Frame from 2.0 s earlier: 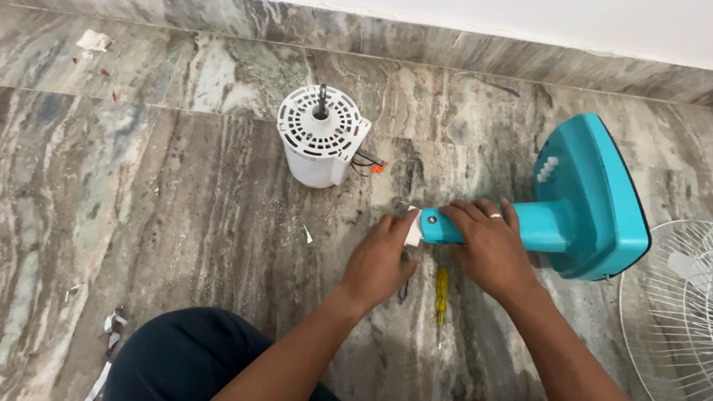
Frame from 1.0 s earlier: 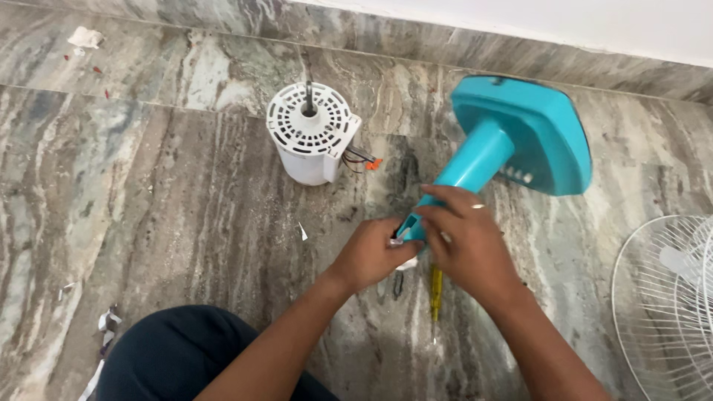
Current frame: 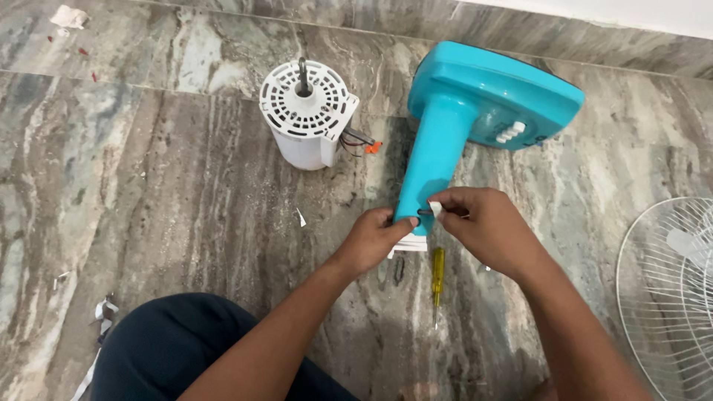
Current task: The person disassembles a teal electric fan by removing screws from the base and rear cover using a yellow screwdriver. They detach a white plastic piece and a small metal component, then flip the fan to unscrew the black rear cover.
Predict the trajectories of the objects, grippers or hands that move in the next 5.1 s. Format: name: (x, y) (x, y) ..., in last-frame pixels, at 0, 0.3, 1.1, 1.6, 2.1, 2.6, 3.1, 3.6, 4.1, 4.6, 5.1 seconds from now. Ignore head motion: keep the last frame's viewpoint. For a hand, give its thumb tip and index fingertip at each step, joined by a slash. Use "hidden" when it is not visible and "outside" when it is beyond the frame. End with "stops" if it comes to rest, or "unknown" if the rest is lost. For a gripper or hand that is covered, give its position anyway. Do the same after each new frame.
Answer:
teal fan base with neck: (459, 117) (464, 123) (458, 119) (455, 115) (453, 115) (457, 115) (456, 114) (462, 120) (454, 118) (439, 126) (439, 126)
white plastic knob with bolt: (435, 209) (435, 219) (423, 214) (430, 216) (431, 210) (430, 210) (419, 210) (419, 227) (395, 209) (371, 191) (185, 220)
left hand: (414, 222)/(410, 232) (419, 238)/(417, 239) (427, 242)/(423, 231) (430, 243)/(424, 230) (429, 239)/(422, 225) (424, 239)/(422, 217) (419, 233)/(418, 211) (412, 238)/(410, 208) (412, 234)/(402, 215) (339, 195)/(343, 181) (143, 237)/(140, 228)
right hand: (445, 218)/(435, 201) (441, 227)/(435, 214) (425, 221)/(418, 204) (434, 216)/(428, 200) (426, 225)/(432, 199) (431, 215)/(436, 199) (417, 225)/(416, 202) (411, 236)/(411, 227) (427, 225)/(419, 202) (365, 208)/(365, 189) (171, 242)/(159, 226)

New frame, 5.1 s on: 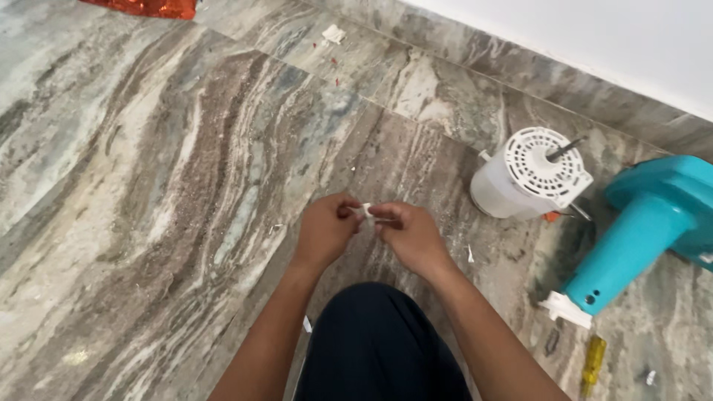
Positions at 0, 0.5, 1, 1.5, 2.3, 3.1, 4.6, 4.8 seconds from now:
teal fan base with neck: (657, 223) (657, 223) (657, 223) (689, 219) (685, 221) (694, 219) (701, 223) (702, 224)
white plastic knob with bolt: (367, 212) (347, 217) (339, 216) stops
yellow screwdriver: (592, 365) (592, 365) (592, 365) (592, 365) (669, 321) (696, 324) stops
left hand: (360, 217)/(356, 208) (342, 218)/(339, 208) (485, 201)/(484, 178) (598, 314)/(607, 285) (605, 334)/(597, 265) (615, 337)/(598, 276) (618, 333)/(621, 276) (616, 333)/(618, 275)
right hand: (380, 228)/(372, 212) (369, 229)/(361, 210) (533, 238)/(521, 219) (678, 363)/(670, 340) (661, 327)/(683, 297) (683, 326)/outside outside outside

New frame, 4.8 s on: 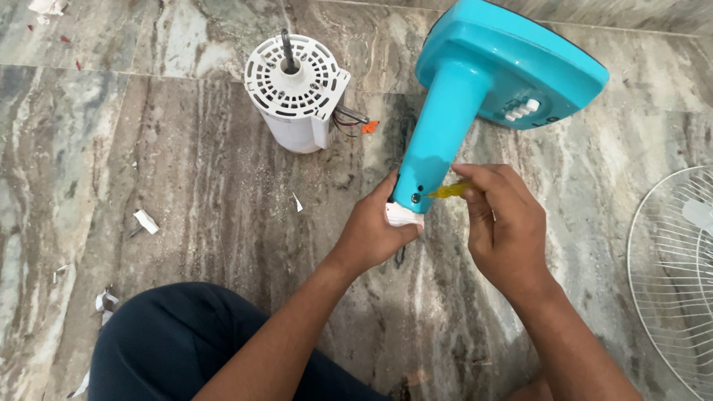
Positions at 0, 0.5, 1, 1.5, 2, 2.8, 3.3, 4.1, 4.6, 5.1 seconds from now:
right hand: (467, 186)/(456, 165) (449, 190)/(461, 174) (445, 198)/(462, 186) (435, 203)/(462, 199) (446, 196)/(457, 187) (437, 204)/(445, 188) (428, 201)/(454, 195) (448, 207)/(447, 192) (441, 207)/(451, 192) (433, 200)/(452, 184)

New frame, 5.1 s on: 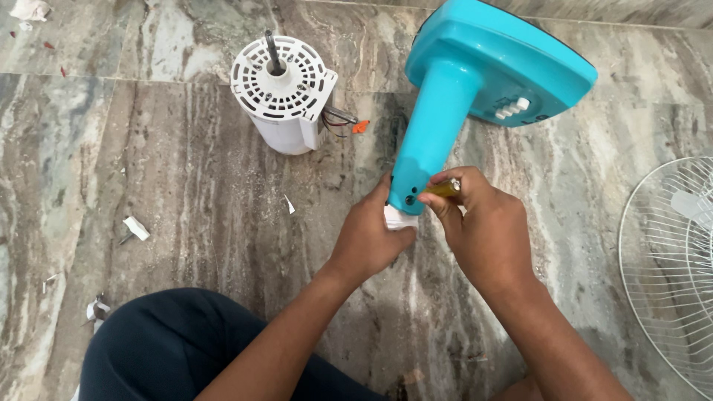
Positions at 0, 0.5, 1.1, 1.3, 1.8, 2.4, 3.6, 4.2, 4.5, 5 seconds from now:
teal fan base with neck: (459, 82) (464, 82) (452, 84) (453, 84) (451, 90) (475, 102) stops
left hand: (411, 230)/(401, 168) (413, 231)/(403, 165) (419, 233)/(409, 181) (415, 231)/(410, 183) (427, 218)/(408, 190) (422, 219)/(408, 168) (422, 221)/(413, 183) (422, 224)/(413, 191) stops
right hand: (422, 198)/(440, 181) (423, 196)/(445, 179) (431, 196)/(436, 183) (429, 190)/(441, 179) (430, 190)/(439, 186) (425, 202)/(432, 191) (434, 185)/(446, 173) (434, 194)/(436, 173) stops

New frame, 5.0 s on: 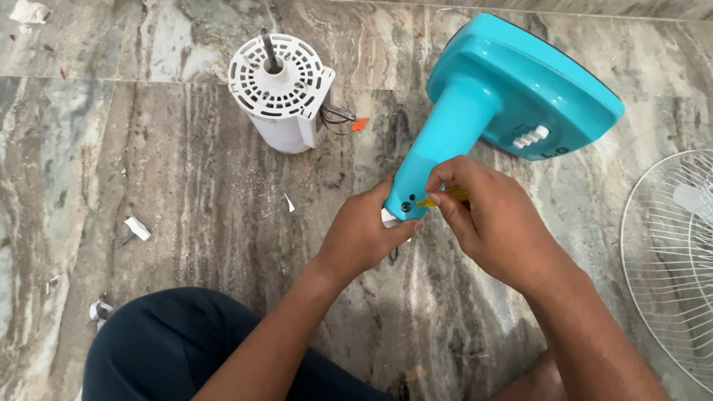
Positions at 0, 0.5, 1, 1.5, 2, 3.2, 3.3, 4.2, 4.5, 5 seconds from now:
yellow screwdriver: (442, 198) (441, 200) (445, 197) (433, 198) (434, 191) (417, 195) (416, 193) (414, 191) stops
left hand: (421, 226)/(415, 190) (416, 225)/(412, 180) (415, 226)/(410, 188) (416, 226)/(407, 187) (418, 226)/(406, 195) (412, 224)/(395, 191) (412, 222)/(394, 188) stops
right hand: (433, 200)/(436, 185) (435, 209)/(433, 186) (441, 184)/(446, 172) (426, 204)/(424, 171) (430, 197)/(432, 165) (422, 200)/(421, 173) (424, 196)/(423, 176) (433, 191)/(430, 175) (425, 201)/(426, 184) (423, 203)/(424, 182)

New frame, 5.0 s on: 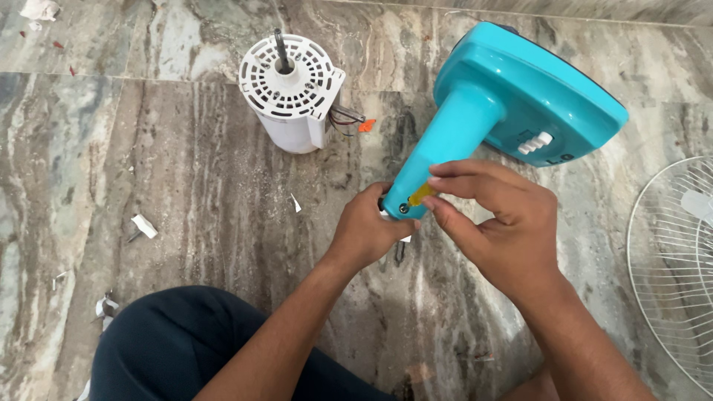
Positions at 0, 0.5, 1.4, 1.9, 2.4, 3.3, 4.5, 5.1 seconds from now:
left hand: (417, 226)/(396, 190) (417, 226)/(397, 192) (416, 225)/(398, 188) (415, 226)/(400, 190) (417, 224)/(400, 187) (417, 232)/(395, 191) (419, 228)/(406, 194) (420, 228)/(409, 197)

